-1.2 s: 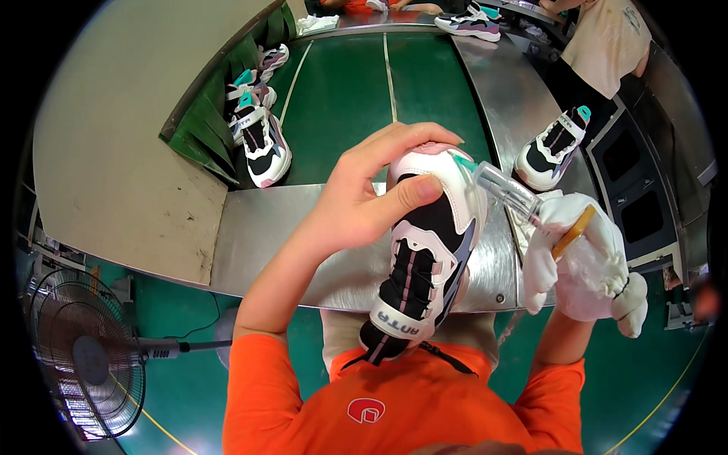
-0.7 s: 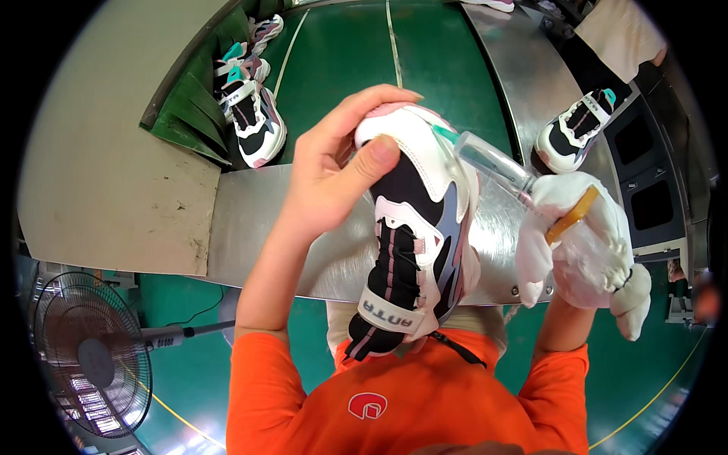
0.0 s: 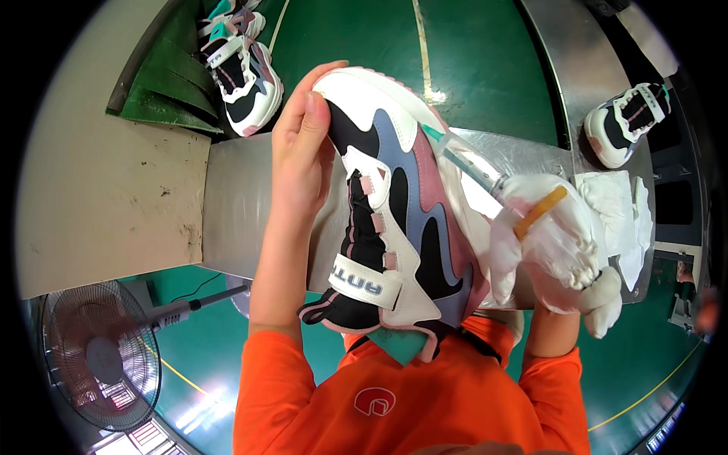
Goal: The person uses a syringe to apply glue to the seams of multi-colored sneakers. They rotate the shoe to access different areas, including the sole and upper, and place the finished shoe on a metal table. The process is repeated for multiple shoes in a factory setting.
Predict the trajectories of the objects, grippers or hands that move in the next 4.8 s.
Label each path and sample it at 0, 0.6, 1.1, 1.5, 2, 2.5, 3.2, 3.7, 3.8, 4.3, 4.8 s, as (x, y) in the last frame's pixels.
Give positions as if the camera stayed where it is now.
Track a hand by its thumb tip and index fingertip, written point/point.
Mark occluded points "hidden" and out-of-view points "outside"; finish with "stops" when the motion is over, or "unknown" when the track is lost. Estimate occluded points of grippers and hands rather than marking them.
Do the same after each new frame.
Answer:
multi-colored sneaker on a teal last: (398, 214) (402, 220) (396, 221) (394, 220) (380, 214) (350, 206) (366, 228) (364, 241) (366, 239) (378, 247) (405, 253)
clear glue syringe with green tip: (478, 171) (497, 211) (509, 266) (516, 290) (528, 280) (526, 269) (522, 264) (518, 262) (521, 260) (525, 265) (535, 281)
left hand: (315, 88)/(339, 64) (314, 85)/(343, 68) (306, 89)/(336, 71) (305, 86)/(334, 71) (297, 94)/(321, 97) (293, 129)/(294, 128) (297, 219)/(277, 187) (297, 296)/(302, 276) (298, 295)/(305, 276) (323, 321)/(337, 307) (379, 358)/(376, 340)
right hand: (582, 281)/(488, 176) (611, 337)/(522, 223) (596, 359)/(530, 270) (582, 390)/(535, 312) (569, 326)/(532, 301) (571, 367)/(571, 327) (559, 372)/(549, 337) (531, 378)/(529, 290) (532, 378)/(531, 286) (534, 381)/(524, 281) (550, 397)/(519, 288)

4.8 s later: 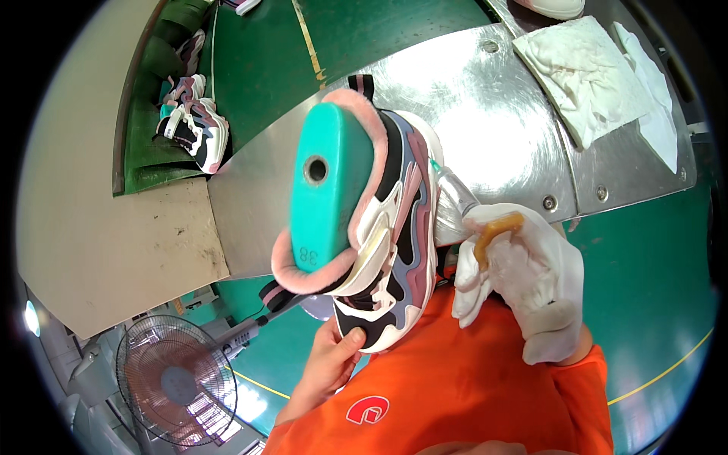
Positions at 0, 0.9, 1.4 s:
multi-colored sneaker on a teal last: (366, 216) (352, 190) (377, 230)
clear glue syringe with green tip: (460, 196) (539, 189) (616, 152)
left hand: (356, 330)/(369, 312) (332, 236)/(271, 178) (379, 286)/(386, 283)
right hand: (523, 379)/(466, 213) (528, 366)/(548, 198) (594, 303)/(618, 156)

